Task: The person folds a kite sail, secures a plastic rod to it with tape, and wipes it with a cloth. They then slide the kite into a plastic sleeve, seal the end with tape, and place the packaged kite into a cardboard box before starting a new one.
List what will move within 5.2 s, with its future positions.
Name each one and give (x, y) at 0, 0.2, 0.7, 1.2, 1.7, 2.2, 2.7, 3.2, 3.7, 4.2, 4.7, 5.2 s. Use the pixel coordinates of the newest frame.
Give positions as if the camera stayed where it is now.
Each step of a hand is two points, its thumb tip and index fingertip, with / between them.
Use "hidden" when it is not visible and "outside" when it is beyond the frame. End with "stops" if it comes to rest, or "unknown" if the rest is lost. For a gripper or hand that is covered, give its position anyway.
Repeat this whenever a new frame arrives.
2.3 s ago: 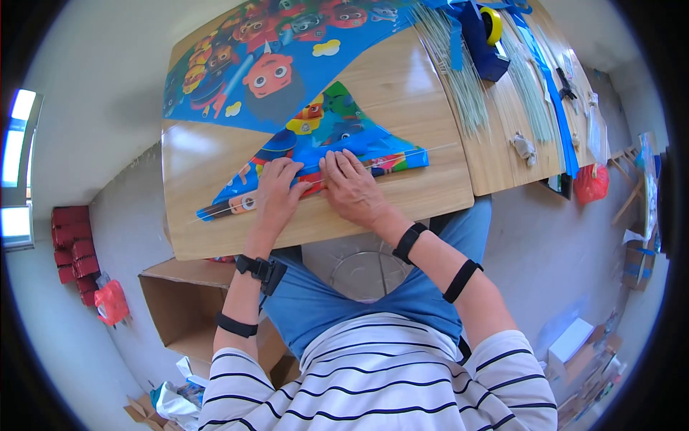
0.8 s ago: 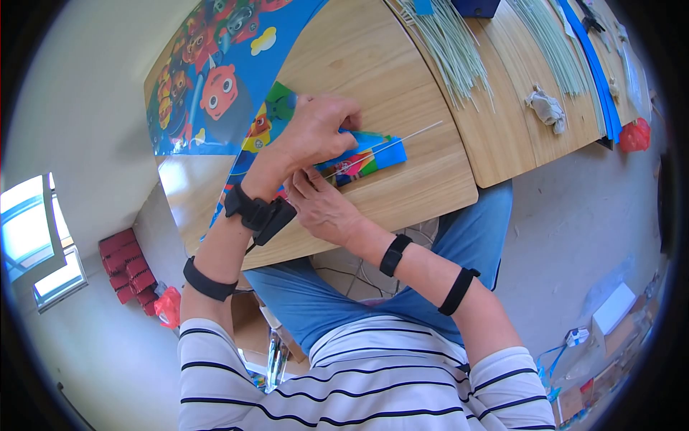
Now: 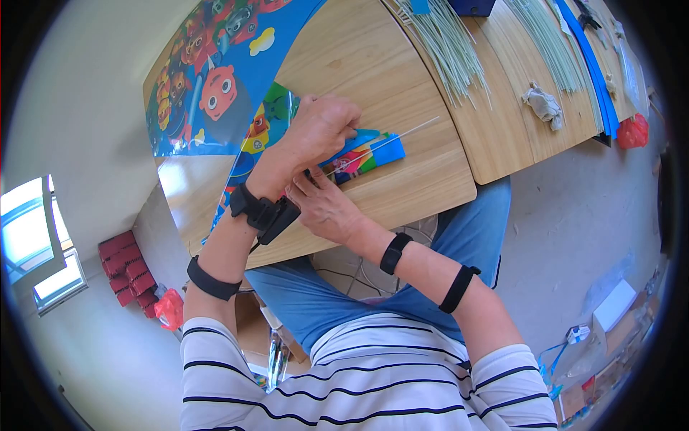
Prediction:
colorful folded kite with rod: (312, 156) (312, 157) (278, 168) (257, 186) (261, 184) (259, 188) (259, 188) (255, 178) (259, 171) (258, 170) (262, 165) (250, 177)
left hand: (350, 132)/(345, 126) (350, 130)/(345, 126) (255, 187)/(253, 175) (245, 214)/(241, 200) (248, 207)/(247, 205) (259, 224)/(250, 213) (252, 220)/(247, 210) (242, 204)/(239, 197) (245, 198)/(242, 192) (241, 197)/(236, 187) (282, 212)/(268, 183) (282, 217)/(262, 187)
right hand: (304, 208)/(289, 181) (304, 209)/(282, 182) (292, 206)/(289, 178) (293, 208)/(278, 179) (294, 208)/(278, 179) (292, 210)/(278, 179) (291, 198)/(277, 181) (280, 176)/(280, 172) (279, 161)/(280, 159) (281, 162)/(280, 157) (279, 165)/(275, 157) (294, 214)/(267, 175)

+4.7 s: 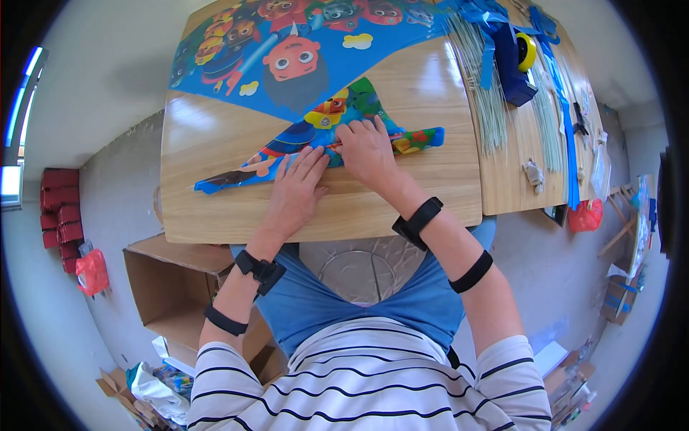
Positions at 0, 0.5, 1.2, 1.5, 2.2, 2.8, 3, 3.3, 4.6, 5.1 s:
colorful folded kite with rod: (325, 140) (308, 146) (306, 150) (309, 152) (313, 157) (315, 153) (318, 152) (315, 157) (303, 154) (293, 135)
left hand: (322, 191)/(326, 158) (319, 196)/(322, 159) (202, 204)/(189, 181) (271, 180)/(271, 162) (262, 174)/(257, 164) (311, 168)/(310, 153) (307, 162)/(306, 157) (304, 157)/(303, 145) (240, 207)/(230, 193) (327, 196)/(330, 182)
right hand: (341, 147)/(342, 139) (335, 196)/(332, 150) (335, 192)/(331, 151) (346, 172)/(334, 150) (359, 146)/(369, 140) (358, 164)/(360, 145) (365, 159)/(367, 145) (361, 147)/(372, 135) (351, 157)/(343, 140) (328, 175)/(326, 175)

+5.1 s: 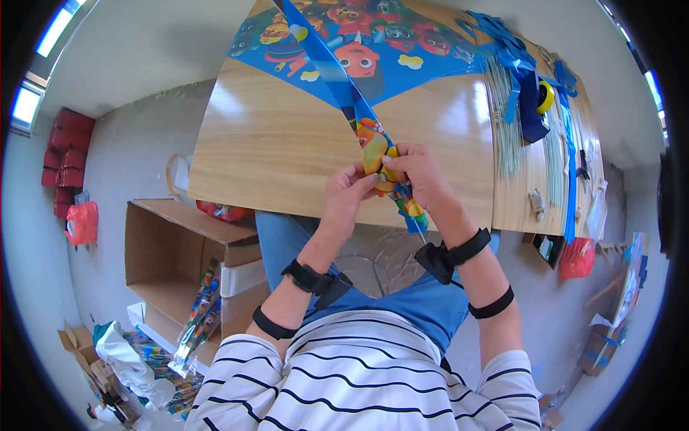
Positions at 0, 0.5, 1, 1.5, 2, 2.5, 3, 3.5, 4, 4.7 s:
colorful folded kite with rod: (360, 116) (367, 125) (367, 127) (374, 130) (368, 126) (361, 125) (336, 134) (325, 159) (298, 142) (368, 77)
clear plastic sleeve: hidden hidden hidden hidden hidden hidden hidden (231, 272) (181, 250) (298, 144)
left hand: (377, 174)/(379, 165) (356, 183)/(361, 177) (356, 162)/(357, 160) (360, 185)/(361, 169) (363, 179)/(362, 168) (374, 178)/(369, 168) (350, 188)/(351, 176) (232, 279)/(219, 273) (156, 221)/(161, 221) (339, 80)/(341, 76)
right hand: (382, 155)/(379, 156) (380, 158)/(368, 155) (381, 169)/(374, 167) (387, 169)/(373, 165) (380, 167)/(370, 161) (374, 165)/(364, 159) (356, 187)/(352, 184) (354, 202)/(353, 202) (332, 192)/(328, 190) (407, 125)/(395, 121)

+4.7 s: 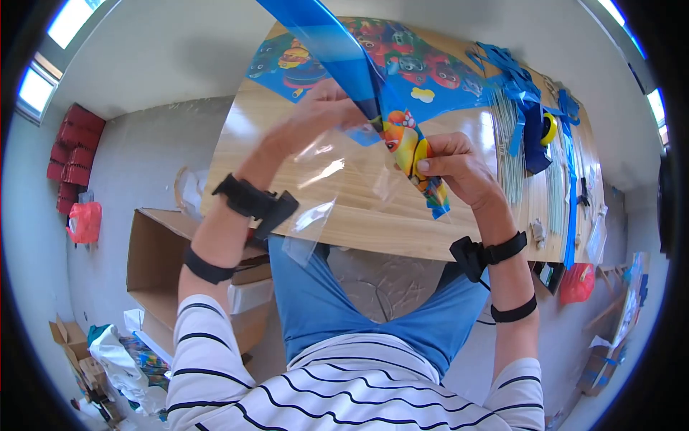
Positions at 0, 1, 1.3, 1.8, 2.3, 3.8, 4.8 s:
colorful folded kite with rod: (388, 116) (450, 150) (453, 154) (494, 197) (502, 323) (516, 299) (455, 194)
clear plastic sleeve: (321, 178) (413, 125) (416, 132) (421, 141) (426, 145) (413, 150) (413, 176)
left hand: (362, 119)/(363, 114) (403, 45)/(401, 35) (431, 173)/(438, 157) (435, 206)/(435, 200) (436, 202)/(441, 195) (426, 226)/(433, 220) (433, 230)/(431, 226)
right hand: (421, 164)/(410, 159) (458, 189)/(452, 189) (457, 189)/(452, 188) (501, 235)/(494, 236) (516, 360)/(511, 359) (520, 340)/(511, 333) (462, 236)/(456, 235)

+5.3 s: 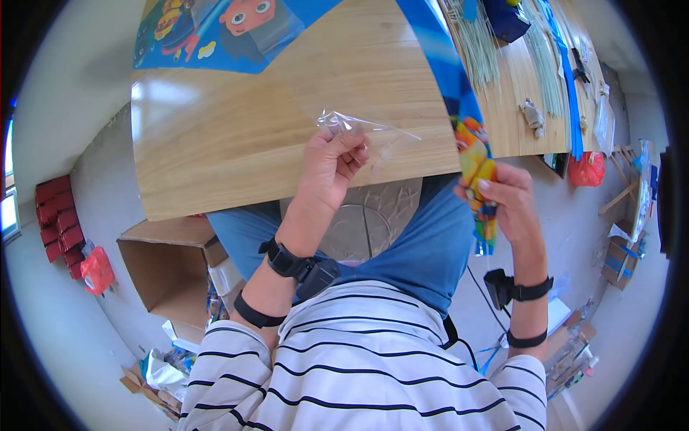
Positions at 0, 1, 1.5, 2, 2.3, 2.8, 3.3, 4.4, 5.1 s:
colorful folded kite with rod: (465, 119) (422, 36) (613, 95) (396, 70) (426, 64) outside (184, 95) (334, 28) (444, 133)
clear plastic sleeve: (301, 75) (253, 72) (338, 48) (284, 70) (181, 35) outside outside (246, 31) (233, 56)
left hand: (357, 132)/(351, 128) (296, 98)/(359, 107) (155, 84)/(210, 19) outside outside unknown
right hand: (482, 183)/(468, 181) (438, 177)/(426, 156) (582, 181)/(571, 146) (405, 148)/(392, 143) (435, 131)/(423, 125) (364, 4)/(341, 2) (270, 134)/(245, 127) (371, 67)/(368, 73) (467, 205)/(456, 201)

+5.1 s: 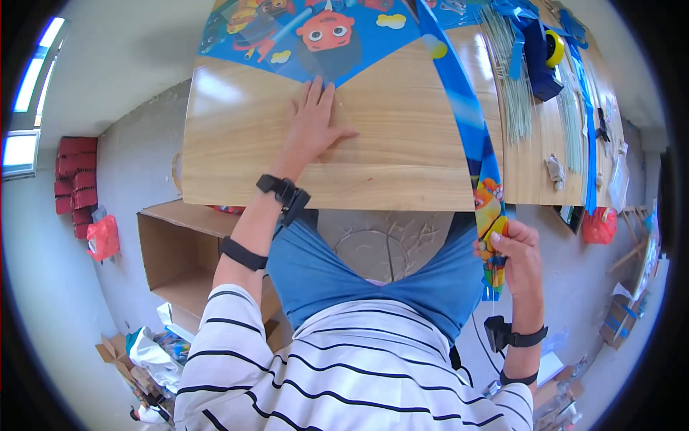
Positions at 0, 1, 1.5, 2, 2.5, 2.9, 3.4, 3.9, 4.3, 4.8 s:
colorful folded kite with rod: (484, 175) (478, 285) (469, 284) (456, 274) (402, 211) (370, 202) (359, 189) (340, 83) (329, 48) (323, 48)
clear plastic sleeve: (312, 70) (313, 94) (324, 102) (327, 111) (319, 113) (313, 131) (307, 139) (341, 87) (337, 68) (333, 78)
left hand: (350, 129)/(332, 86) (349, 174)/(354, 161) (371, 173)/(373, 160) (405, 197)/(410, 186) (386, 216)/(371, 202) (378, 196)/(377, 190) (362, 178)/(360, 171) (419, 194)/(420, 188) (353, 135)/(331, 123) (351, 144)/(345, 107)
right hand: (495, 235)/(485, 232) (517, 335)/(521, 336) (506, 331)/(510, 332) (484, 317)/(479, 317) (433, 263)/(427, 263) (415, 267)/(410, 259) (475, 322)/(469, 315) (420, 226)/(431, 188) (386, 171)/(390, 175) (398, 188)/(401, 184)

